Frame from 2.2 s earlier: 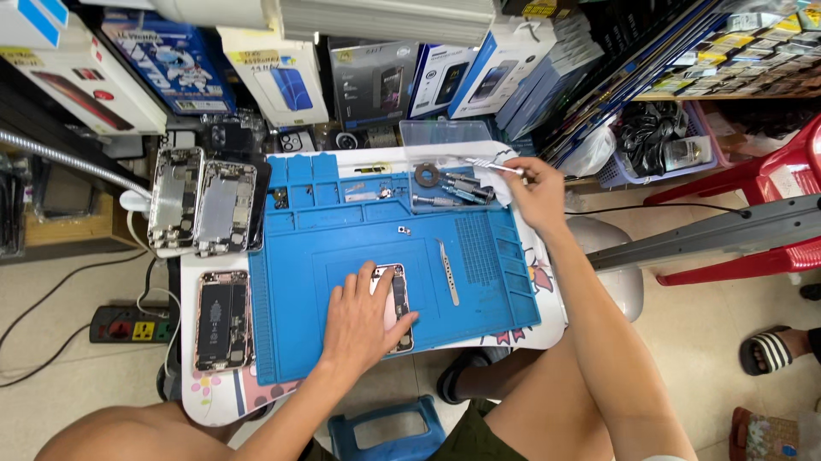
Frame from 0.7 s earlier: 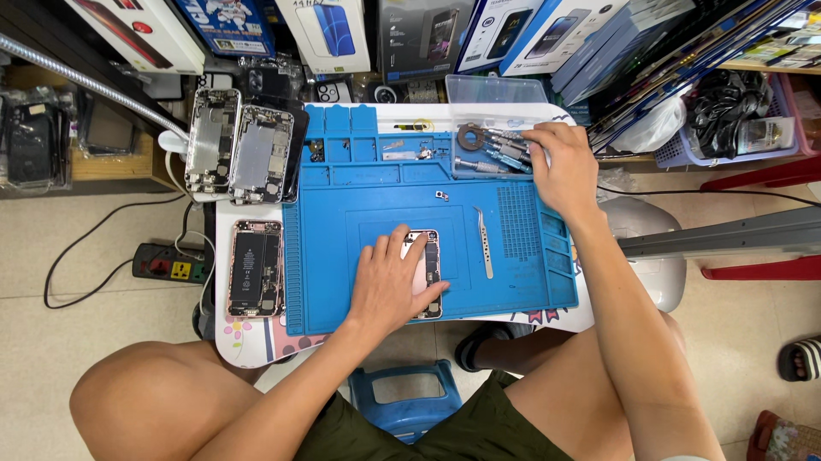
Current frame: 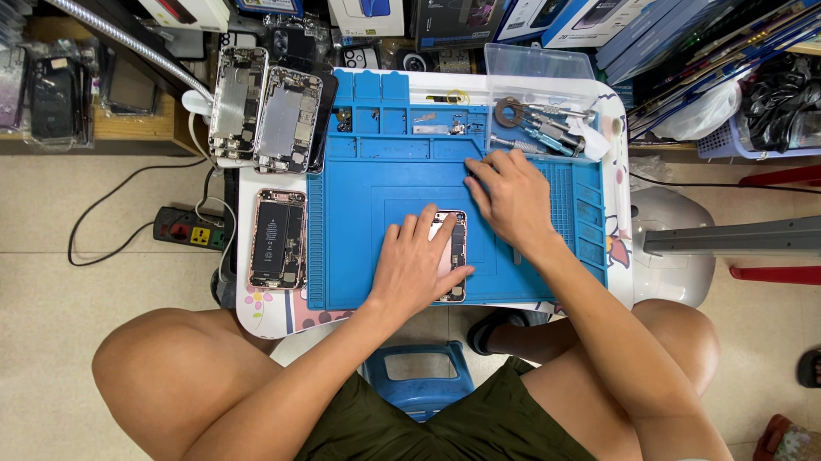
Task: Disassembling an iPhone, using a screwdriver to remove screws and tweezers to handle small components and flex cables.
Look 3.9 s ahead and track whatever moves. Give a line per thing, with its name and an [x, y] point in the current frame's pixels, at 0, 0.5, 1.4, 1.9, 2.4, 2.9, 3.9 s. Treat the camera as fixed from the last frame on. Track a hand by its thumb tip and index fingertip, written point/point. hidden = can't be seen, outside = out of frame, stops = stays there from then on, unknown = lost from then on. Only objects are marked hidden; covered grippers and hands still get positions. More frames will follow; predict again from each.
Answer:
small metal phone component: [472, 175] [471, 176] [484, 179] [491, 181] [505, 209] [477, 216] [462, 215]
right hand: [470, 176]/[470, 165] [473, 175]/[473, 172] [480, 179]/[478, 176] [488, 186]/[482, 172] [503, 222]/[496, 202] [479, 226]/[473, 206] [470, 213]/[463, 211]

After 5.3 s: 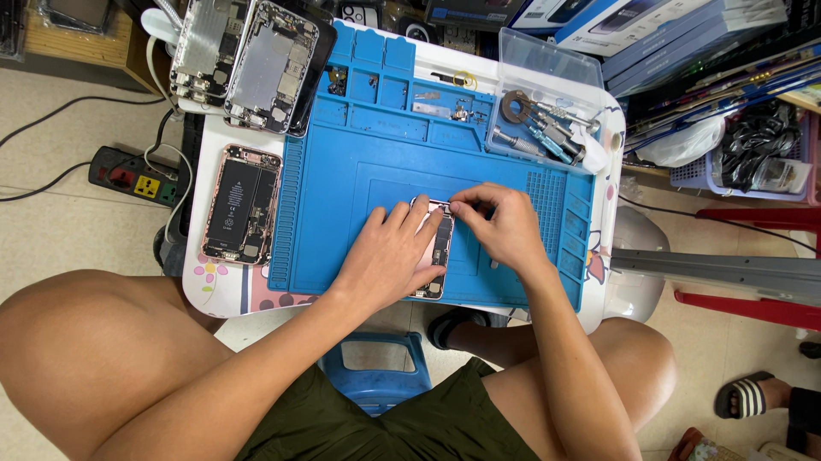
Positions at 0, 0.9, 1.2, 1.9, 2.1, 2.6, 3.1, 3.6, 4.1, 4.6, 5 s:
small metal phone component: [449, 205] [448, 206] [447, 207] [446, 207] [446, 205] hidden hidden hidden hidden [492, 200] [488, 200]
right hand: [459, 202]/[454, 201] [456, 204]/[454, 202] [456, 207]/[454, 203] [457, 205]/[452, 205] [454, 211]/[451, 205] [451, 212]/[449, 212] [448, 212]/[446, 208] [455, 215]/[456, 207] [448, 214]/[450, 213] [496, 201]/[489, 190] [496, 204]/[497, 192]

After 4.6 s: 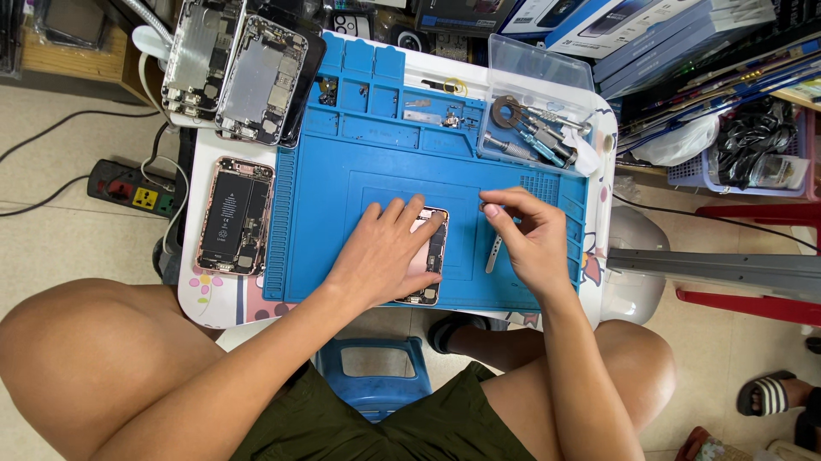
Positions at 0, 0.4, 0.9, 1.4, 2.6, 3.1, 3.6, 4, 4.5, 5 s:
small metal phone component: [484, 205] [480, 205] [454, 222] [461, 230] [465, 236] [462, 237] [445, 215] stops
left hand: [440, 281]/[440, 216] [438, 285]/[441, 220] [450, 231]/[457, 220] [456, 230]/[465, 224] [458, 239]/[462, 221] [454, 242]/[462, 225] [423, 232]/[428, 211] [423, 240]/[430, 219] stops
right hand: [488, 205]/[481, 195] [488, 208]/[489, 196] [456, 226]/[457, 211] [456, 238]/[458, 222] [465, 237]/[476, 229] [461, 237]/[462, 239] [456, 219]/[456, 212] [445, 215]/[446, 212] stops

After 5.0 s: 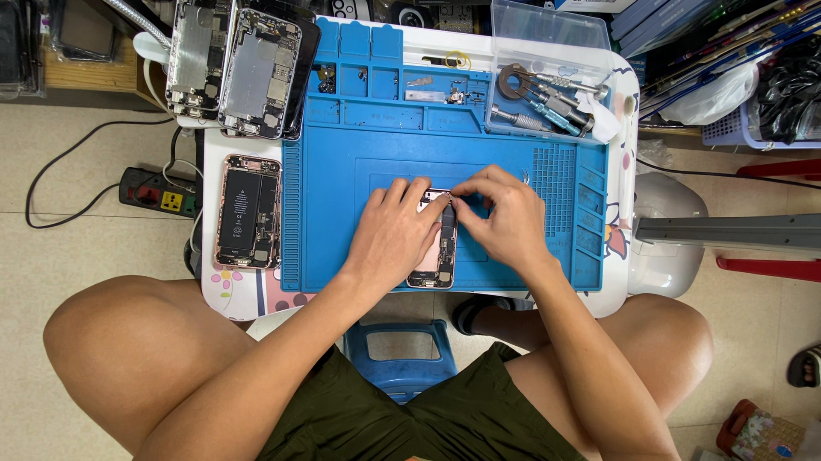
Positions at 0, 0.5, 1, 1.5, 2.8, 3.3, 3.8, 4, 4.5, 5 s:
pink iPhone housing without battery: [434, 239] [433, 239] [433, 239] [433, 239] [432, 240] [418, 222] [227, 54] [209, 43] stops
left hand: [436, 223]/[443, 200] [436, 223]/[445, 200] [436, 221]/[445, 200] [436, 222]/[444, 200] [427, 294]/[453, 207] [423, 280]/[432, 205] [395, 231]/[372, 185] [367, 213]/[346, 170] [348, 208]/[327, 176] [284, 224]/[233, 167]
right hand: [455, 198]/[454, 195] [460, 198]/[456, 195] [468, 191]/[462, 186] [461, 192]/[461, 190] [455, 242]/[458, 254] [441, 224]/[442, 248] [255, 50]/[261, 88] [238, 38]/[256, 74] [393, 113]/[407, 137] [504, 208]/[523, 213]

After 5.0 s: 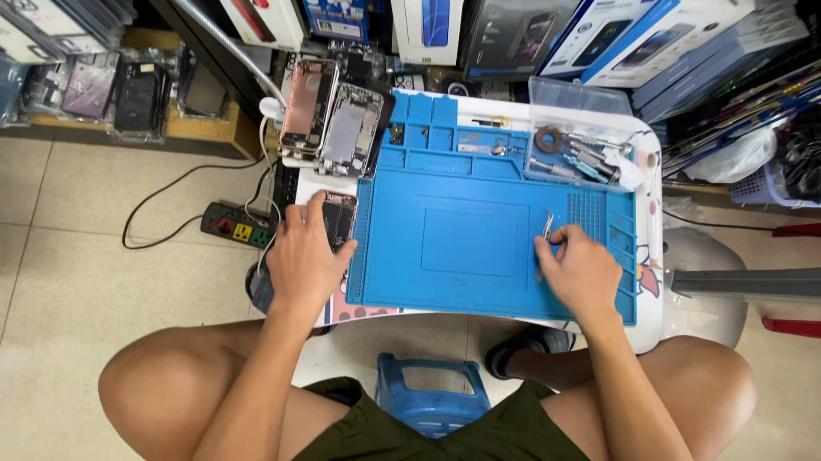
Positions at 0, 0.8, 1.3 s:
opened iPhone with black battery: [330, 232] [481, 256] [479, 256]
curved metal tweezers: [545, 241] [602, 251] [599, 254]
left hand: [351, 245]/[318, 197] [495, 276]/[483, 229] [492, 266]/[479, 221]
right hand: [539, 242]/[557, 248] [597, 247]/[604, 253] [610, 237]/[613, 237]

